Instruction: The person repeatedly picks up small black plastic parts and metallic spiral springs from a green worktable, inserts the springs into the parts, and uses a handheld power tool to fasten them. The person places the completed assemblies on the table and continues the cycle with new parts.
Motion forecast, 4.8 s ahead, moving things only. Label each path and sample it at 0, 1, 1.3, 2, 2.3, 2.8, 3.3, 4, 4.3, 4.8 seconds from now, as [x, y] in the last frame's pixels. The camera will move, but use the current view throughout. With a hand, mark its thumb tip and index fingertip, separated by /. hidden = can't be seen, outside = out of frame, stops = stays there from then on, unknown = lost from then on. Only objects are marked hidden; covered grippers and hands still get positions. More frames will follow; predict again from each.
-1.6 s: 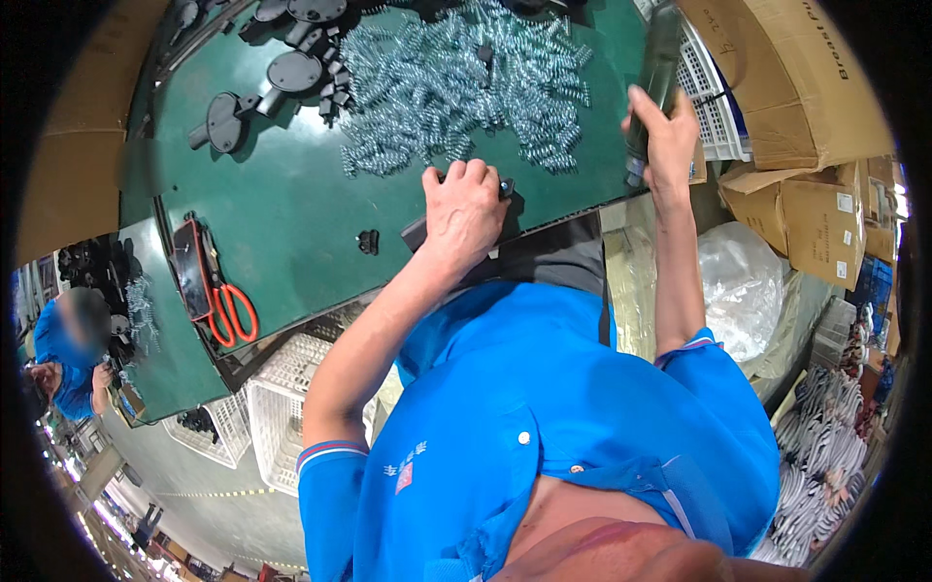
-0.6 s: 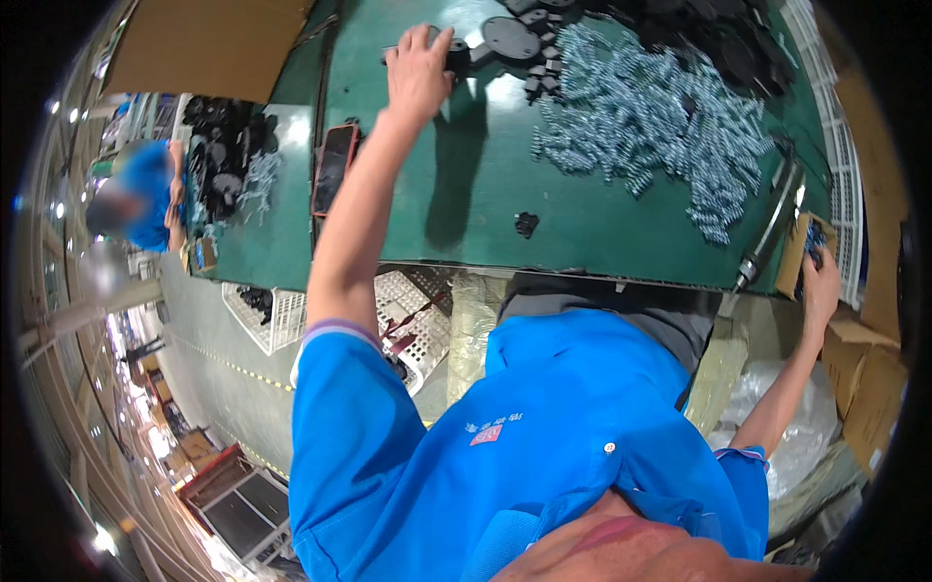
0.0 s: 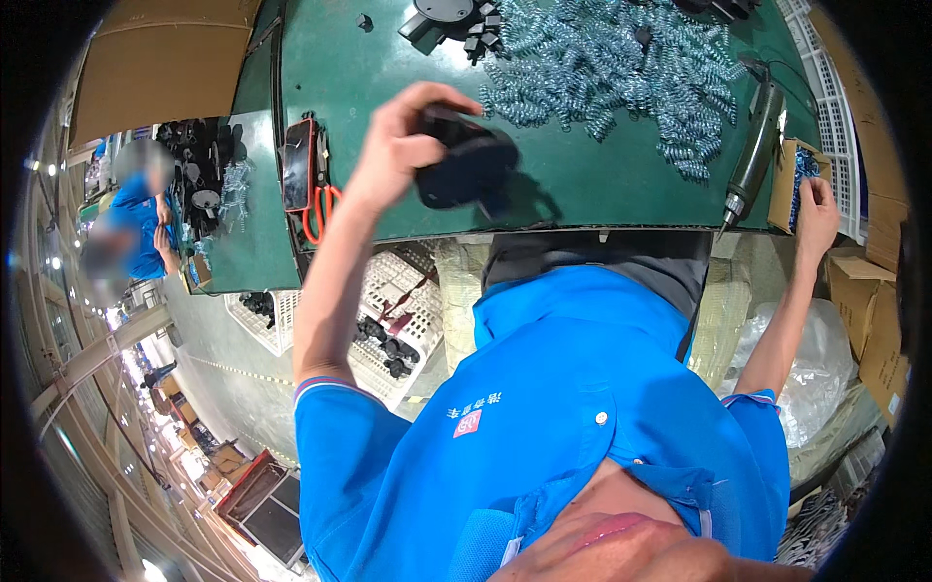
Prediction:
round black plastic housing: [465, 164] [623, 189] stops
metal coil spring: hidden hidden [577, 97] [580, 121] [585, 131] [613, 138] [606, 85] [609, 97] [623, 95] [630, 120]
left hand: [436, 155]/[467, 104] [575, 107]/[587, 87] [579, 113]/[587, 89] [587, 126]/[590, 108] [587, 133]/[591, 117] [615, 152]/[614, 128] [610, 91]/[614, 77] [604, 99]/[610, 82] [614, 93]/[617, 92] [624, 116]/[622, 106]
right hand: [804, 179]/[807, 179] [713, 258]/[704, 249] [707, 249]/[696, 241] [700, 245]/[690, 236] [701, 243]/[689, 240] [634, 148]/[624, 152] [659, 94]/[665, 77] [621, 101]/[612, 110] [633, 100]/[639, 94] [648, 36]/[646, 36]

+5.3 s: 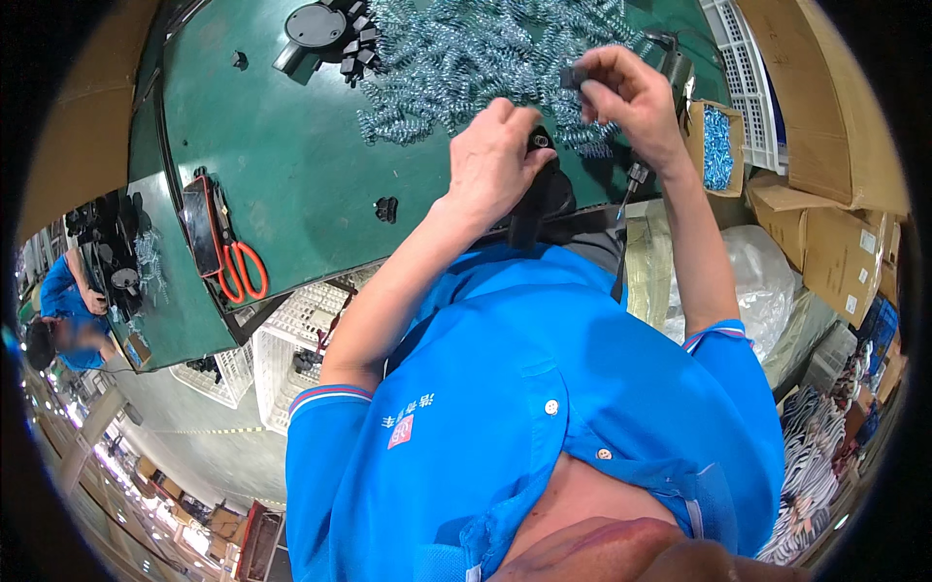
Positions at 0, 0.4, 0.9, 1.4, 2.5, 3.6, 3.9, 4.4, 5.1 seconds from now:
dark green electric screwdriver: [671, 84] [671, 84] [671, 84] [671, 84] [671, 84] [671, 84] [666, 118] [677, 134] [629, 126]
round black plastic housing: [540, 186] [546, 193] [539, 198] [537, 187] [513, 223] [473, 186] [472, 183] [478, 186] [481, 183]
small black plastic cap: [574, 77] [563, 141] [552, 157] [565, 140] [537, 172] [524, 164] [524, 161] [534, 164] [540, 165]
small blue screw: [620, 215] [620, 215] [620, 215] [620, 215] [620, 215] [620, 215] [618, 209] [573, 197] [522, 171]
left hand: [544, 151]/[537, 121] [557, 158]/[563, 131] [548, 174]/[551, 140] [533, 172]/[514, 135] [500, 181]/[519, 173] [510, 181]/[513, 149] [511, 179]/[518, 146] [521, 179]/[524, 150] [525, 176]/[522, 154]
right hand: [582, 89]/[575, 69] [578, 168]/[569, 131] [556, 177]/[553, 141] [566, 153]/[570, 138] [536, 186]/[540, 166] [635, 132]/[663, 110] [636, 108]/[692, 93] [721, 115]/[712, 55] [620, 96]/[633, 56]

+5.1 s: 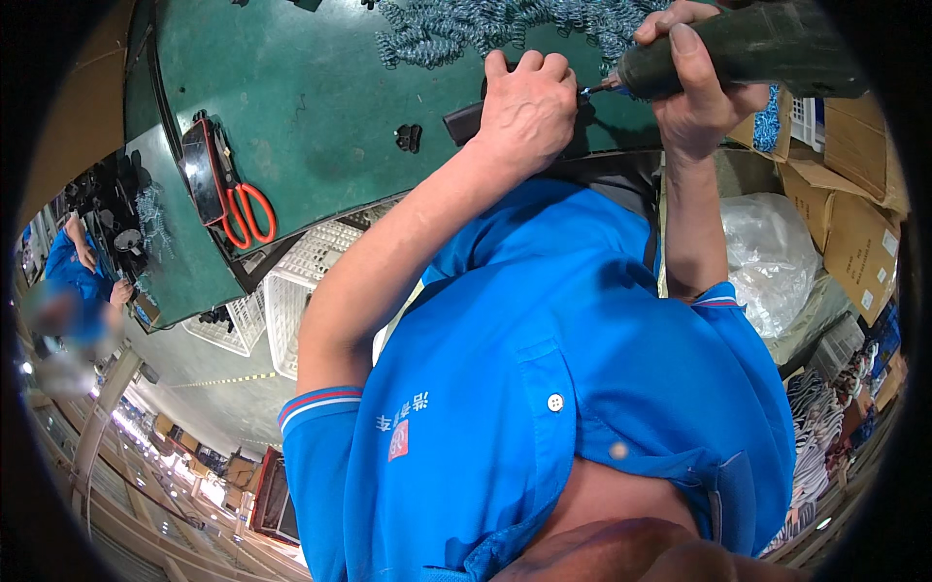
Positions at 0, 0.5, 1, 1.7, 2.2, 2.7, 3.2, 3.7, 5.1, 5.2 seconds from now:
dark green electric screwdriver: [735, 55] [729, 53] [806, 75] [712, 68] stops
round black plastic housing: [515, 113] [515, 114] [516, 119] [550, 138] [515, 193] [297, 331] hidden hidden hidden hidden
round black plastic housing: outside outside outside outside outside outside outside [502, 64] [592, 115] [592, 115]
small black plastic cap: [581, 99] [580, 96] [570, 98] [564, 115] [527, 141] hidden hidden hidden hidden hidden
metal coil spring: hidden hidden hidden hidden hidden hidden hidden hidden [568, 45] [572, 69]
small blue screw: [585, 92] [583, 89] [565, 98] [562, 111] [529, 133] hidden hidden hidden hidden hidden
left hand: [564, 109]/[561, 86] [563, 107]/[560, 93] [562, 109]/[559, 84] [571, 140]/[562, 104] [539, 165]/[524, 145] [328, 283]/[302, 272] outside [469, 86]/[490, 81] [582, 42]/[592, 26] [585, 69]/[595, 54]
right hand: [692, 30]/outside [625, 55]/[640, 29] [700, 81]/outside [574, 99]/[589, 136] [532, 119]/[541, 160] [760, 104]/[765, 95] [757, 108]/[762, 112] [773, 116]/[771, 119] [655, 173]/[664, 165] [657, 172]/[666, 164]

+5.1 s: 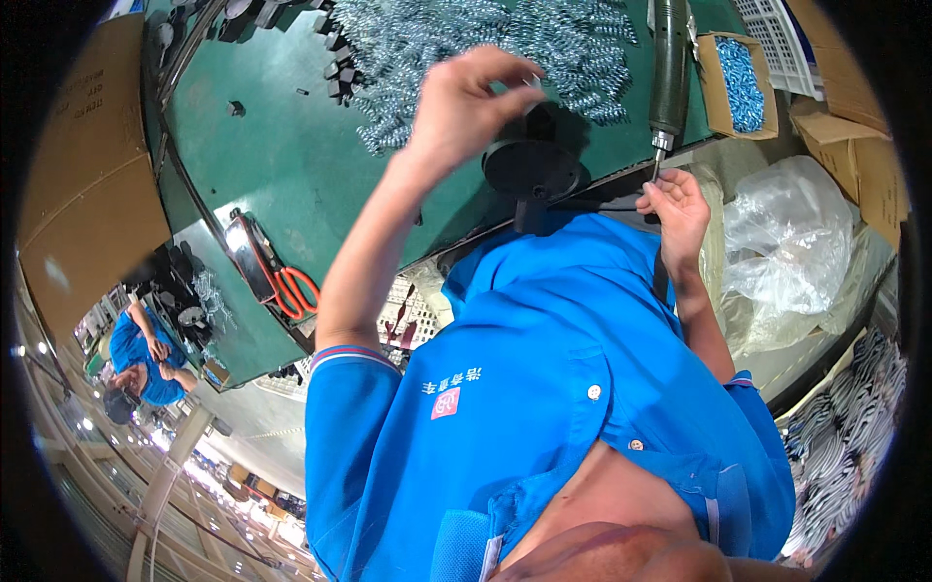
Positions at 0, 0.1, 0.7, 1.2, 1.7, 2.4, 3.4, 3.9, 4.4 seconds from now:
round black plastic housing: [530, 167] [530, 167] [530, 167] [530, 167] [530, 167] [539, 173] [543, 199] [516, 217] [490, 183]
small black plastic cap: hidden hidden hidden [332, 71] [521, 135] [564, 111] [538, 136] [542, 154] [529, 148]
metal coil spring: [533, 83] [545, 105] [540, 117] [540, 117] [543, 115] [546, 111] hidden hidden hidden
left hand: [528, 89]/[533, 69] [542, 113]/[546, 95] [373, 77]/[352, 66] [335, 69]/[323, 75] [526, 152]/[511, 122] [527, 161]/[491, 125] [521, 169]/[537, 150] [524, 181]/[515, 153] [530, 170]/[518, 136]
right hand: [648, 185]/[657, 173] [651, 183]/[659, 171] [658, 180]/[662, 171] [658, 177]/[661, 167] [563, 171]/[564, 131] [564, 122]/[567, 103] [542, 147]/[543, 128] [548, 167]/[539, 144] [556, 149]/[536, 137]

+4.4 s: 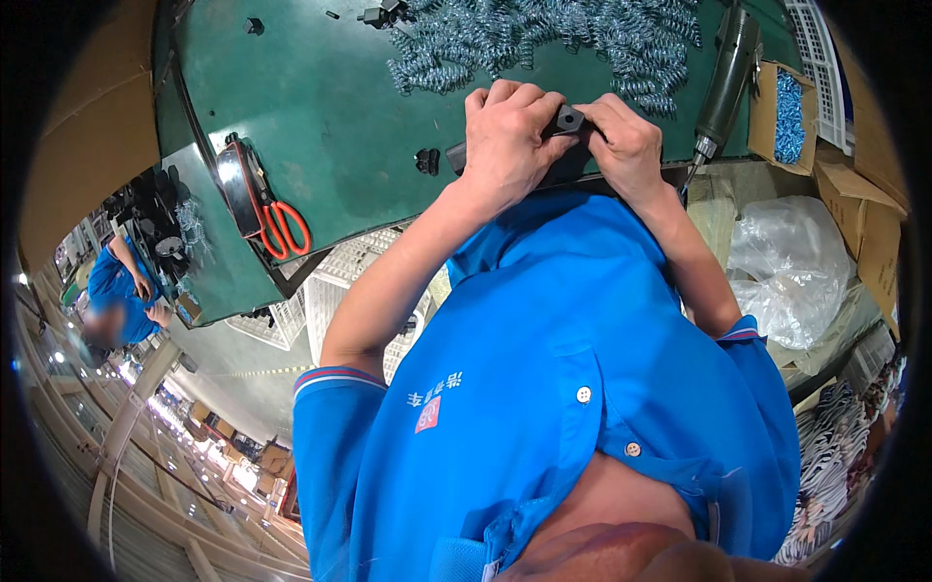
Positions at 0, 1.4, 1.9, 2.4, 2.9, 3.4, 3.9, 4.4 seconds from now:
dark green electric screwdriver: [727, 80] [739, 83] [740, 89] [726, 110] [795, 74] [731, 81] stops
round black plastic housing: [524, 145] [526, 127] [527, 125] [526, 130] [523, 132] [335, 335] hidden hidden
small black plastic cap: [568, 119] [589, 114] [589, 112] [588, 117] [576, 116] hidden hidden hidden
small blue screw: [683, 191] [581, 127] [580, 121] [575, 124] [576, 112] hidden hidden hidden
left hand: [565, 142]/[560, 104] [574, 126]/[567, 107] [575, 127]/[568, 107] [572, 124]/[564, 113] [569, 129]/[563, 104] [344, 309]/[340, 308] outside [336, 24]/[316, 34]
right hand: [595, 127]/[578, 110] [666, 57]/[670, 31] [662, 56]/outside [610, 102]/[625, 20] [682, 72]/[684, 4] [781, 99]/[791, 89] [787, 116]/[794, 118] [810, 139]/[805, 145]

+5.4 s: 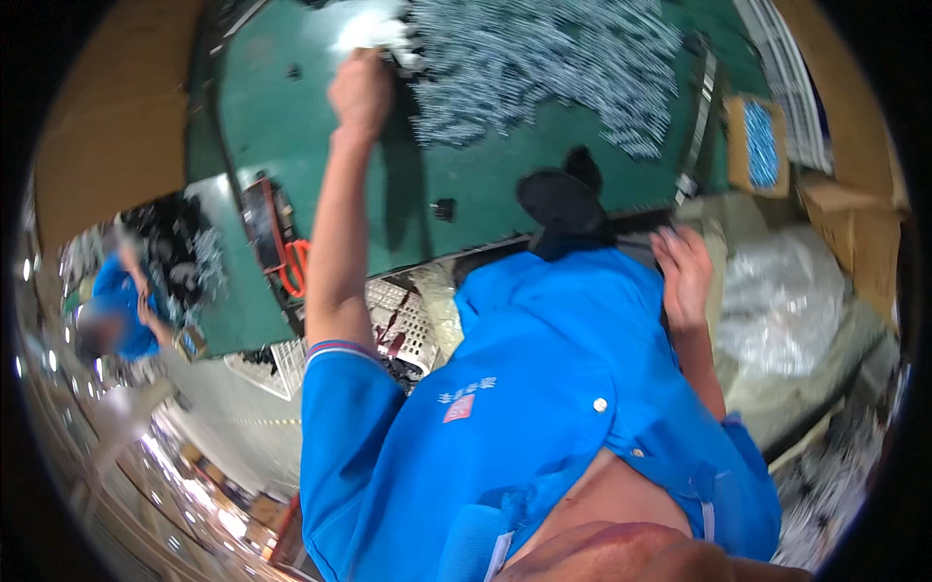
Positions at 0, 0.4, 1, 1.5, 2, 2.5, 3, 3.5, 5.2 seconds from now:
round black plastic housing: [561, 199] [561, 199] [561, 199] [561, 199] [561, 199] [561, 199] [569, 202] [581, 220] [535, 183]
small black plastic cap: hidden hidden hidden [395, 80] [522, 154] [619, 150] [593, 157] [591, 160] [582, 160]
metal coil spring: hidden [467, 115] [529, 138] [580, 162] [580, 162] [580, 162] hidden hidden hidden
left hand: [380, 65]/[380, 51] [464, 105]/[466, 92] [584, 169]/[589, 143] [397, 85]/[396, 65] [526, 177]/[523, 142] [545, 190]/[525, 145] [564, 197]/[549, 167] [556, 175]/[574, 173] [578, 174]/[566, 148]
right hand: [673, 236]/[673, 226] [667, 234]/[671, 223] [671, 230]/[673, 218] [677, 226]/[674, 213] [636, 192]/[639, 160] [616, 169]/[620, 152] [589, 162]/[601, 151] [588, 172]/[591, 158] [680, 125]/[716, 106]

